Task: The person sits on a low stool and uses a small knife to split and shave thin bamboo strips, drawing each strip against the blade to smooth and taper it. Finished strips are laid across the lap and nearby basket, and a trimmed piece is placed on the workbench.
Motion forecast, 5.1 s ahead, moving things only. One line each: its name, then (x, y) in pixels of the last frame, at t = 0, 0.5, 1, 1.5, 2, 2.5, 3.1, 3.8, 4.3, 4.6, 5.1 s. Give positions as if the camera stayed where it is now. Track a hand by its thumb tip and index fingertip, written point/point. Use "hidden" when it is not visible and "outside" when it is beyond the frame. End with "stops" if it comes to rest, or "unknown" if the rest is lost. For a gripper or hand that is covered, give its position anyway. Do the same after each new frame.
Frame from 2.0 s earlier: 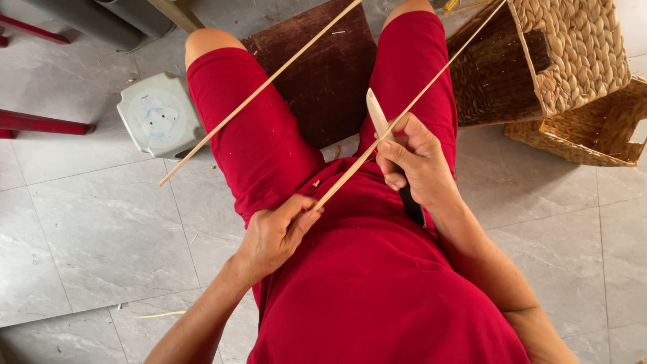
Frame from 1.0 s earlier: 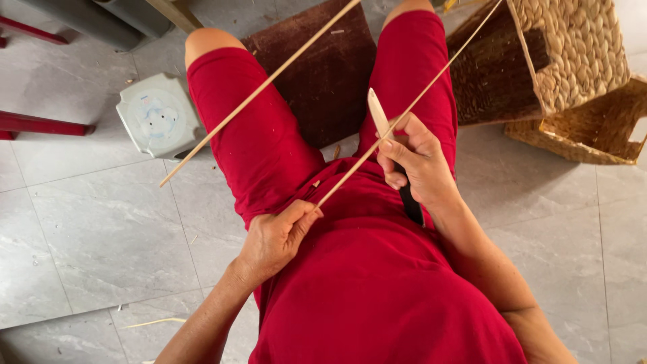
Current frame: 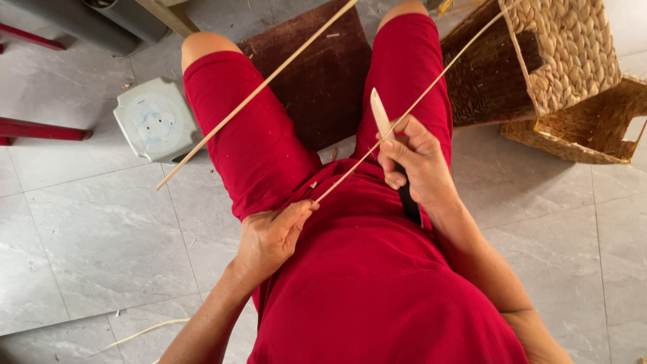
black-handled knife: (395, 157) (383, 163) (396, 157) (385, 163) (389, 163) (389, 162) (438, 136) (382, 155) (381, 147) (451, 132) (562, 102)
long bamboo strip: (329, 190) (349, 170) (318, 197) (331, 192) (332, 187) (320, 200) (303, 173) (340, 156) (343, 160) (368, 156) (388, 152)
thin bamboo sliver: hidden hidden hidden hidden hidden hidden hidden hidden (339, 136) (310, 142) (296, 140)
left hand: (310, 209)/(310, 203) (346, 178)/(345, 170) (302, 214)/(305, 209) (333, 203)/(330, 185) (323, 196)/(326, 188) (307, 212)/(312, 203) (303, 179)/(311, 172) (339, 161)/(347, 156) (327, 156)/(335, 150) (307, 156)/(315, 143) (294, 155)/(304, 144)
right hand: (386, 137)/(385, 139) (371, 150)/(377, 150) (386, 138)/(387, 139) (370, 149)/(377, 149) (375, 147)/(376, 146) (378, 144)/(378, 145) (432, 114)/(429, 108) (360, 151)/(349, 140) (359, 143)/(361, 150) (443, 102)/(439, 105) (584, 63)/(578, 60)

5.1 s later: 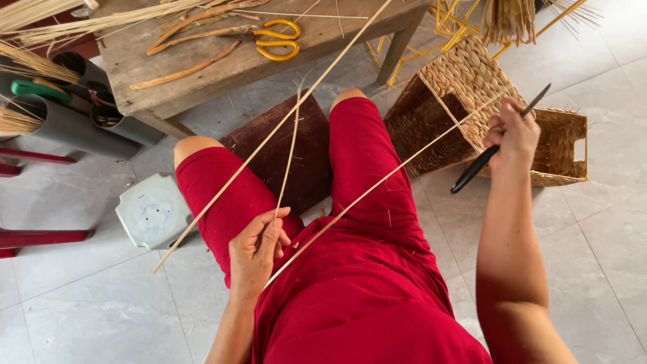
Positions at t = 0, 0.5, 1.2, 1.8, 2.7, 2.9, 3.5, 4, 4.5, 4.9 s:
black-handled knife: (501, 140) (466, 168) (480, 117) stops
yellow-handled scissors: (260, 34) (260, 34) (260, 34) (271, 42) (299, 45) (357, 83) (390, 150) (397, 148) (290, 42) (286, 40)
thin bamboo sliver: (278, 207) (302, 207) (289, 162) (293, 155) (284, 153) (284, 158) (301, 174) (297, 175) (299, 201) (304, 205)
left hand: (277, 221)/(285, 210) (300, 218)/(309, 212) (286, 143)/(296, 143) (285, 132)/(298, 132) (278, 130)/(290, 128) (282, 135)/(294, 133) (307, 166)/(316, 168) (308, 167)/(317, 168) (323, 164)/(334, 170) (322, 156)/(332, 166)
right hand: (506, 108)/(501, 107) (484, 103)/(473, 99) (436, 35)/(432, 28) (299, 54)/(287, 44) (309, 79)/(309, 39) (352, 115)/(358, 76) (374, 179)/(385, 138) (377, 162)/(383, 135) (289, 59)/(298, 30) (289, 49)/(285, 18)

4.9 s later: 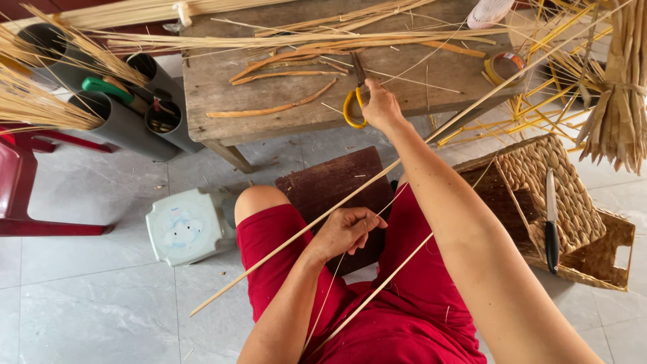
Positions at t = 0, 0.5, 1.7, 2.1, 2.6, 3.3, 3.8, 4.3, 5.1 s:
long bamboo strip: (394, 274) (394, 274) (394, 274) (394, 274) (394, 274) (408, 296) (444, 270) (349, 235) (408, 230)
thin bamboo sliver: (342, 258) (354, 248) (356, 229) (396, 228) (350, 231) (311, 247) stops
left hand: (376, 217)/(382, 227) (371, 227)/(381, 225) (245, 305)/(258, 296) (363, 263)/(375, 262) (314, 282)/(322, 276) (329, 339)/(343, 324) (230, 330)/(242, 321) (302, 284)/(314, 276) (325, 303)/(333, 297)
right hand: (360, 97)/(363, 67) (402, 233)/(392, 226) outside (374, 251)/(360, 241) (512, 149)/(505, 136) (468, 256)/(451, 261) outside (637, 155)/(601, 157) (493, 170)/(477, 166)

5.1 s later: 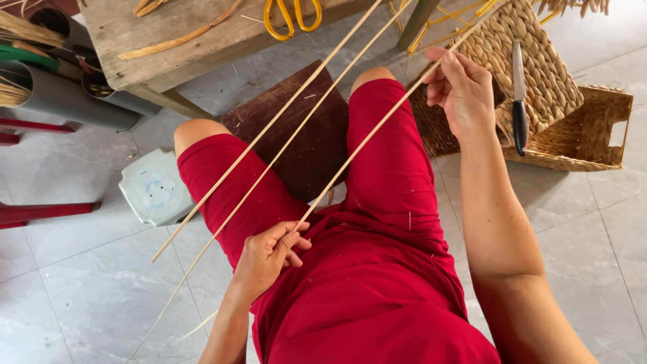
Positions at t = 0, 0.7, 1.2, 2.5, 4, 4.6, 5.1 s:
black-handled knife: (519, 99) (518, 96) (453, 172) (498, 128) (397, 182) (358, 236) (360, 229)
long bamboo strip: (364, 143) (374, 115) (395, 103) (363, 209) (404, 170) (404, 180) (402, 179)
left hand: (295, 230)/(305, 224) (314, 208)/(325, 197) (340, 187)/(347, 183) (207, 346)/(258, 328) (314, 197)/(313, 193) (336, 196)/(322, 178) (341, 200)/(328, 176)
right hand: (451, 57)/(435, 57) (517, 98)/(525, 89) (441, 153)/(440, 138) (490, 104)/(486, 103) (370, 187)/(368, 186) (360, 247)/(332, 176) (362, 231)/(336, 179)

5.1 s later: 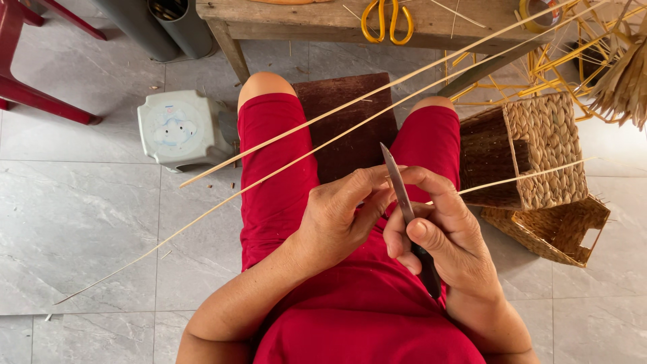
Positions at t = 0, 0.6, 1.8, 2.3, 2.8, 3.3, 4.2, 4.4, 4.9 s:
black-handled knife: (411, 221) (409, 219) (412, 215) (408, 213) (405, 208) (407, 209) (400, 216) (394, 217) (403, 212)
long bamboo strip: (465, 191) (461, 188) (460, 182) (469, 191) (457, 171) (458, 168) (465, 162) (466, 166) (472, 164)
left hand: (393, 193)/(400, 165) (389, 190)/(396, 159) (385, 180)/(395, 154) (383, 180)/(388, 164) (386, 172)/(387, 160) (390, 178)/(389, 165) (375, 181)/(368, 179) (370, 182)/(363, 182) (346, 175)/(341, 172)
right hand: (418, 223)/(400, 172) (415, 225)/(397, 172) (414, 214)/(395, 171) (412, 213)/(390, 170) (410, 208)/(390, 168) (413, 209)/(393, 168) (398, 220)/(390, 175) (388, 221)/(384, 180) (397, 207)/(393, 169)

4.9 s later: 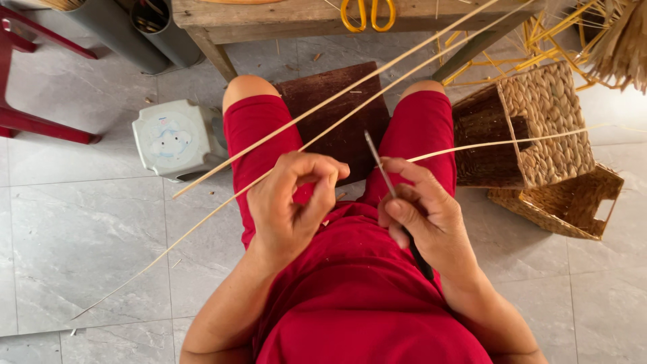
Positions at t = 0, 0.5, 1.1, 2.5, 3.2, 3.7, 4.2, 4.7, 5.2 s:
black-handled knife: (397, 203) (388, 207) (380, 232) (383, 214) (398, 202) (372, 208) (383, 204) (396, 200) (378, 211)
long bamboo strip: (463, 148) (465, 148) (452, 136) (453, 142) (438, 147) (430, 140) (425, 150) (416, 165) (421, 158)
left hand: (334, 172)/(328, 169) (363, 178)/(359, 176) (375, 212)/(359, 210) (360, 223)/(353, 219) (247, 284)/(250, 300) (328, 241)/(325, 208) (318, 240)/(326, 242) (277, 276)/(286, 275) (351, 223)/(349, 210)
right hand: (391, 199)/(384, 160) (384, 219)/(389, 172) (373, 242)/(376, 188) (369, 224)/(383, 188) (385, 206)/(395, 181) (355, 217)/(372, 187) (372, 213)/(381, 182) (383, 208)/(392, 178) (361, 222)/(373, 192)

